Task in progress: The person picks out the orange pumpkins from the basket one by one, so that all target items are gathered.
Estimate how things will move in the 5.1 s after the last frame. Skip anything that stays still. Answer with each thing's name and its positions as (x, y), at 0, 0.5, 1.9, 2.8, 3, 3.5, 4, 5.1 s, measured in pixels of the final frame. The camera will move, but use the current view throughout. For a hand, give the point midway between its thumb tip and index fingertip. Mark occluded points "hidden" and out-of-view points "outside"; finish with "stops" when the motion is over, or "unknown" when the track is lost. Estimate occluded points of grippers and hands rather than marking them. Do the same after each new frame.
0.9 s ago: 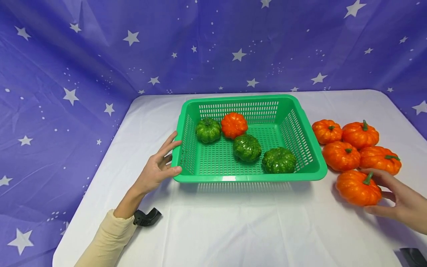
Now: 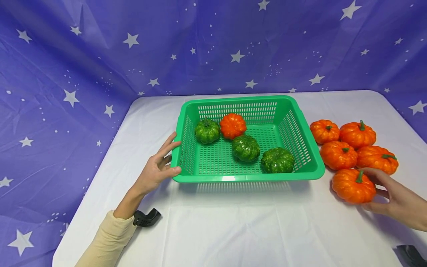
orange pumpkin with green stem: (354, 185) (340, 187) stops
small orange pumpkin: (233, 126) (233, 126) (233, 126) (233, 126) (233, 126) (232, 128) (238, 123) (264, 123)
right hand: (360, 190) (359, 188) (267, 117) (230, 117) (229, 119) (232, 122) (239, 121) (269, 123)

